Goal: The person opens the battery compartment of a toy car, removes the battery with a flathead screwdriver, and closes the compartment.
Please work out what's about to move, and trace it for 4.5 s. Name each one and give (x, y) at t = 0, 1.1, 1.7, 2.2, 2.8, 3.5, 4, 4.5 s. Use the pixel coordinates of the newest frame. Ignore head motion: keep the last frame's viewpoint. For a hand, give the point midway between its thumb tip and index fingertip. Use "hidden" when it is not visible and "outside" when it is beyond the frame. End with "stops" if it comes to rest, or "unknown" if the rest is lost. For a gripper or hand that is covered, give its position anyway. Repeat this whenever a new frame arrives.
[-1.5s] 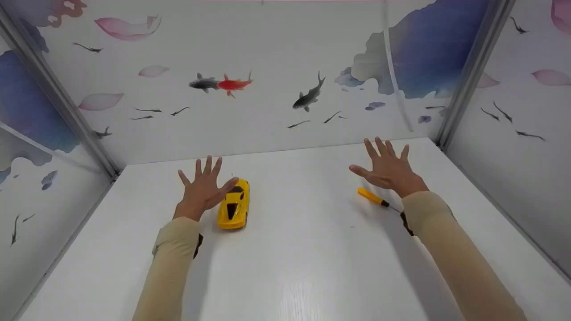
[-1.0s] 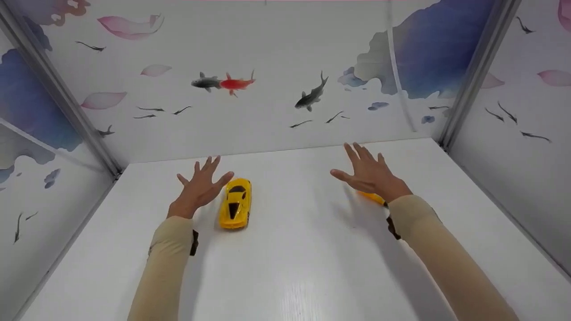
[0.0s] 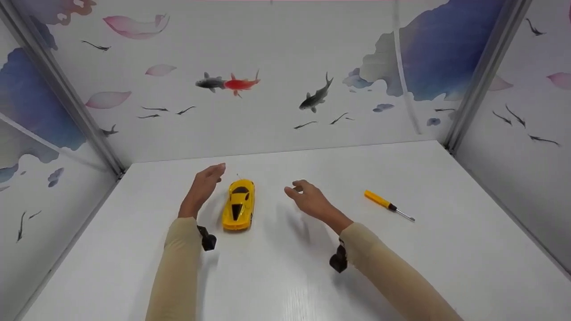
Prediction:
yellow toy car: (239, 205) (239, 206) (239, 208) (244, 211) (250, 205) (256, 197) (262, 196) (276, 193)
left hand: (229, 166) (236, 180) (234, 187) (233, 190) (234, 184) (233, 180) (238, 185) (247, 185)
right hand: (293, 187) (259, 216) (257, 221) (264, 221) (275, 213) (286, 207) (298, 201) (315, 189)

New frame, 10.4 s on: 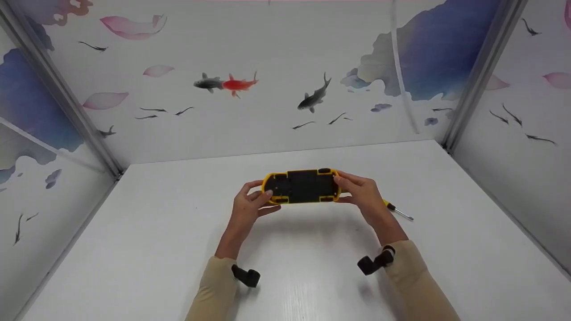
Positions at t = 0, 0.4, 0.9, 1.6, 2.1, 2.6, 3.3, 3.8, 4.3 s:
yellow toy car: (301, 186) (301, 187) (301, 189) (300, 191) (299, 191) (298, 195) (296, 194) (296, 197) (298, 202)
black battery cover: (302, 187) (303, 186) (304, 187) (303, 187) (302, 188) (300, 191) (297, 191) (296, 194) (298, 199)
right hand: (338, 176) (337, 175) (337, 179) (334, 183) (329, 186) (321, 191) (316, 194) stops

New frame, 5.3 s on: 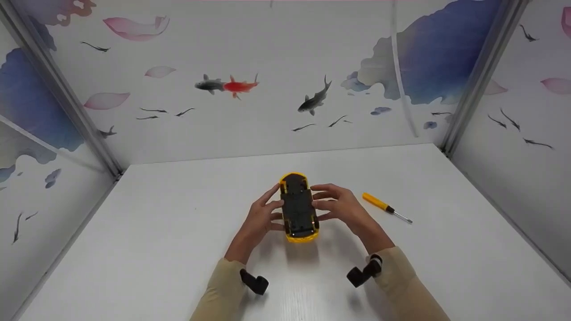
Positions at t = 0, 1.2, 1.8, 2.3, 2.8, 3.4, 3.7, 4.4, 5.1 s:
yellow toy car: (299, 208) (301, 222) stops
black battery cover: (299, 206) (301, 221) (300, 224) (301, 224) (301, 223) (301, 223) (300, 221) (300, 218) (305, 203)
left hand: (285, 192) (290, 207) stops
right hand: (315, 196) (310, 210) (309, 213) (310, 214) (310, 214) (310, 213) (310, 212) (311, 206) (323, 193)

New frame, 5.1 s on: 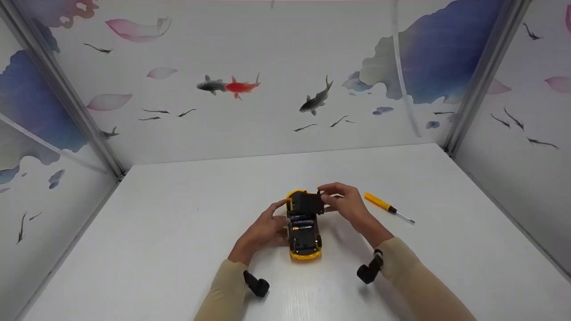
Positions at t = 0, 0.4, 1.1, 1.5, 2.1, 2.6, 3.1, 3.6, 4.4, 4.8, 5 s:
black battery cover: (307, 203) (329, 193) (339, 195) (341, 199) (342, 203) stops
yellow-handled screwdriver: (388, 207) (388, 207) (388, 207) (388, 207) (388, 207) (388, 207) (388, 207) (388, 207) (372, 205) (372, 200) (369, 199)
right hand: (325, 194) (341, 184) (352, 186) (353, 190) (353, 194) (354, 191) (366, 190) (376, 198) (376, 201) (368, 190) (364, 186)

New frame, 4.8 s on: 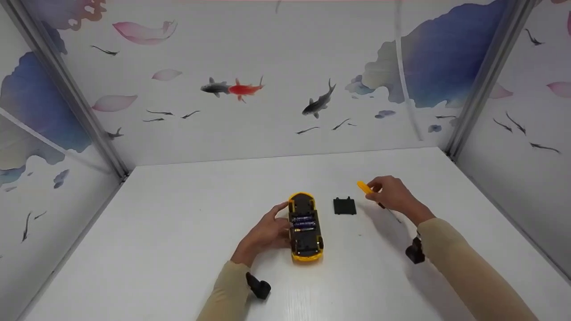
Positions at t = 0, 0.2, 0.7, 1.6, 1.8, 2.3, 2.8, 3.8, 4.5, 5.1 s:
yellow-handled screwdriver: (376, 198) (374, 196) (357, 191) (343, 189) (337, 191) (327, 193) (317, 195) (313, 209) (316, 203) (322, 203)
right hand: (370, 193) (366, 189) (356, 184) (348, 185) (345, 186) (339, 190) (335, 191) (329, 197) (346, 195) (350, 194)

